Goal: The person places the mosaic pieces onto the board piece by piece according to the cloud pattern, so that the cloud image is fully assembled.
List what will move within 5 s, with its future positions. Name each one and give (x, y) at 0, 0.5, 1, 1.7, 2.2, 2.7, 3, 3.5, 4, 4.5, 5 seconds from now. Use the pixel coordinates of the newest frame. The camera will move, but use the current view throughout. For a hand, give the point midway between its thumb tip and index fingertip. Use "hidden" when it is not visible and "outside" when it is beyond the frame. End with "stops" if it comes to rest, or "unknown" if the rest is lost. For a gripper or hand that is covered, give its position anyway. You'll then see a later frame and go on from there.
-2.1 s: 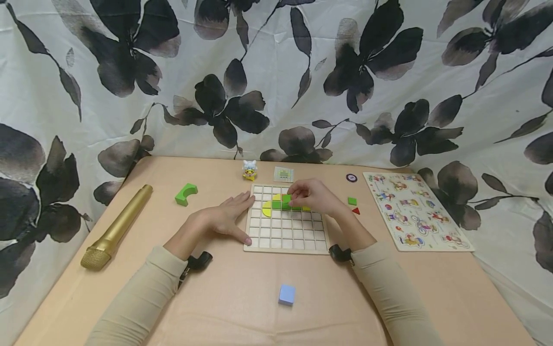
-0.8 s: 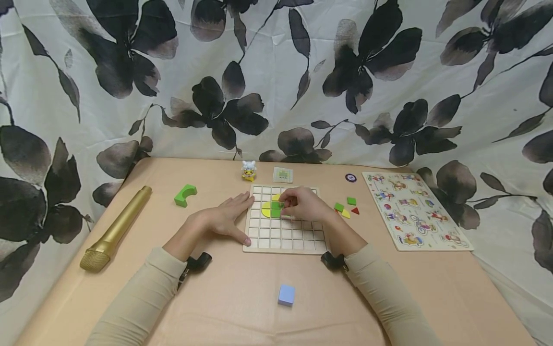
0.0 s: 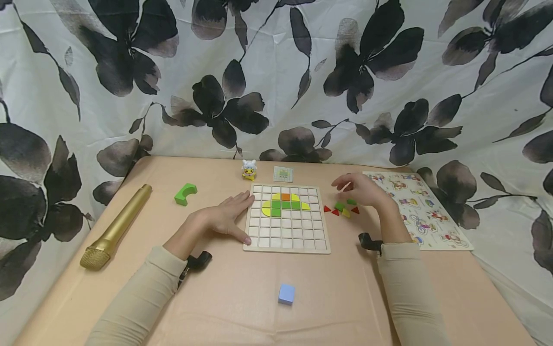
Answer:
green square tile: (340, 207) (339, 207) (338, 205) (321, 190) (296, 200) (287, 212) stops
right hand: (334, 191) (337, 206) (337, 206) (321, 189) (298, 202) (287, 214) (286, 215) (289, 208) (334, 183) (348, 196) (348, 199)

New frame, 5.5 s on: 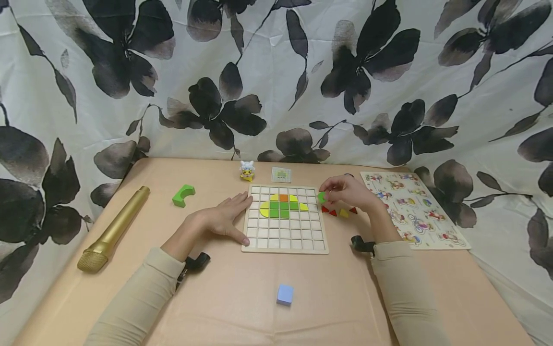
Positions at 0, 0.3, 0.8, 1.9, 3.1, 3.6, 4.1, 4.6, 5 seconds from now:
green square tile: (321, 198) (307, 204) (293, 212) stops
yellow quarter-circle tile: (344, 213) (344, 213) (344, 213) (344, 213) (341, 212) (334, 201) (309, 209) (304, 213) (303, 214)
right hand: (322, 196) (308, 202) (293, 211) (303, 201) (342, 214) (333, 201) (308, 211) (302, 214) (304, 212)

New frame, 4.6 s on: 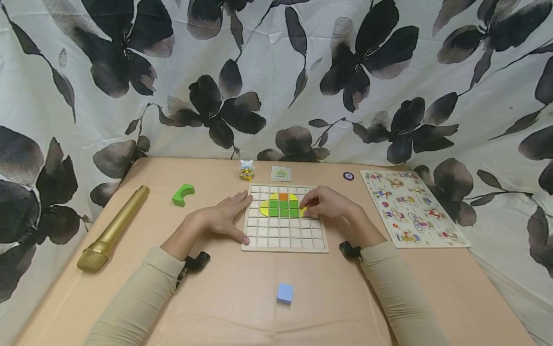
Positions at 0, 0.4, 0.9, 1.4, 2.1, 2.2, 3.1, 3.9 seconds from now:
red triangle tile: (353, 209) (353, 209) (353, 209) (353, 208) (349, 206) (346, 205) (283, 203) (273, 221)
right hand: (301, 213) (303, 211) (335, 191) (354, 204) (349, 207) (346, 205) (283, 206) (271, 223)

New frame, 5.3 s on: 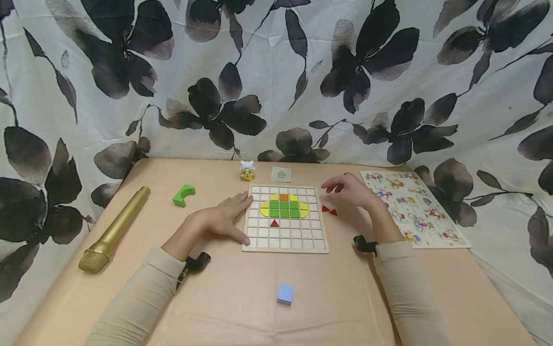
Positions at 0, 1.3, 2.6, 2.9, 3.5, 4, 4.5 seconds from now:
red triangle tile: (325, 209) (321, 199) (284, 225) stops
right hand: (324, 193) (321, 198) (284, 225) (283, 225) (302, 198) (332, 194) (336, 211)

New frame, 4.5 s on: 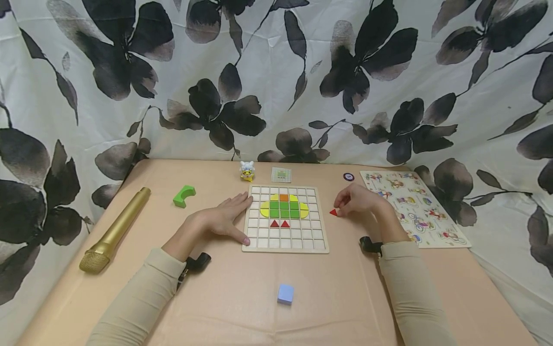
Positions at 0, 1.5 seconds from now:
red triangle tile: (334, 211) (314, 203)
right hand: (336, 211) (314, 204)

